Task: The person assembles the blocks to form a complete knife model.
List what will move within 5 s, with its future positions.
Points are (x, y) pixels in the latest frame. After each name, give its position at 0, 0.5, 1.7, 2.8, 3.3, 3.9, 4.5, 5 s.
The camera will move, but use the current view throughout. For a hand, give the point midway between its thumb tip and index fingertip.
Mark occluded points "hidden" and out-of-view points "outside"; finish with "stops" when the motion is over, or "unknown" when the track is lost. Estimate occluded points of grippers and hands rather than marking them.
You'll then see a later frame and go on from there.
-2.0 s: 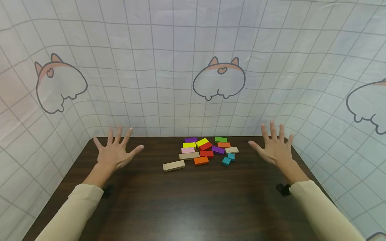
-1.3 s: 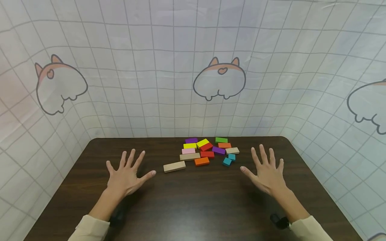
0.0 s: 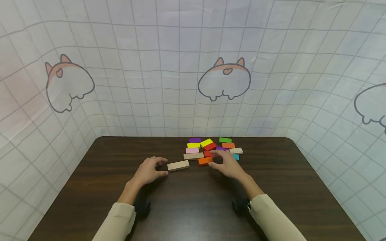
long natural wood block: (178, 165) (178, 166) (172, 167) (170, 168) (167, 170) (165, 172) stops
long natural wood block: (194, 156) (194, 156) (194, 156) (194, 158) (198, 173) (193, 173) (186, 171) (185, 171)
left hand: (169, 165) (171, 165) (164, 166) (162, 166) (159, 168) (158, 169) stops
right hand: (208, 157) (201, 150) (199, 153) (200, 157) (204, 171) (198, 169) (192, 169) (191, 169)

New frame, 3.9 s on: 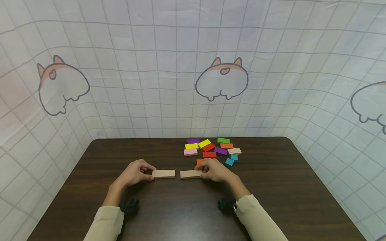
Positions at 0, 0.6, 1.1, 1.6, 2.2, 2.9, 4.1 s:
long natural wood block: (191, 174) (184, 172) stops
right hand: (197, 171) (190, 170) (189, 170) (189, 171) (190, 170) (193, 166) (208, 165)

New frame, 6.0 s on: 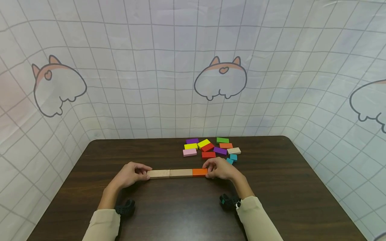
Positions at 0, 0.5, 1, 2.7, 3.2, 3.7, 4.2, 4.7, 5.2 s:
purple block: (220, 151) (220, 151) (220, 151) (224, 149) (228, 161) (228, 174) (226, 173) (223, 172) (217, 171)
right hand: (204, 171) (208, 166) (220, 150) (224, 148) (228, 160) (227, 171) (226, 171) (224, 170) (219, 169)

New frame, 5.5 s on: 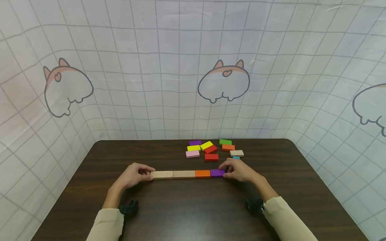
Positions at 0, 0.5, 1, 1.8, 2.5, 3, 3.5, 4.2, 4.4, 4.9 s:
short natural wood block: (237, 153) (237, 153) (237, 153) (237, 153) (237, 153) (237, 153) (238, 153) (243, 155) (243, 162) (240, 174)
right hand: (220, 171) (220, 171) (220, 171) (234, 155) (241, 150) (238, 152) (240, 152) (244, 155) (244, 161) (241, 171)

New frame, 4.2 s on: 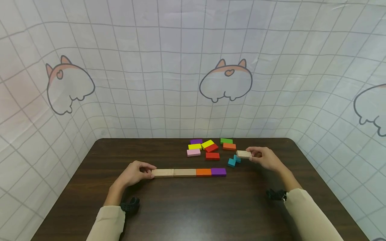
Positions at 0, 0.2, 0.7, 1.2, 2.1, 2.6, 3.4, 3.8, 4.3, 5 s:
short natural wood block: (244, 155) (244, 161) (241, 173) (238, 173) (233, 171) stops
right hand: (245, 154) (245, 159) (242, 170) (239, 170) (235, 169) (234, 169) (235, 163) (227, 154) (216, 154) (215, 156)

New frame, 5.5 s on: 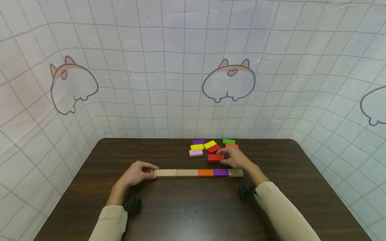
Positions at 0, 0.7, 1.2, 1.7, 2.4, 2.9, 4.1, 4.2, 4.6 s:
red block: (215, 158) (217, 177) (210, 182) (205, 183) (202, 183) (197, 181) (192, 180) stops
right hand: (217, 157) (220, 175) (214, 179) (208, 180) (206, 179) (202, 178) (196, 178) stops

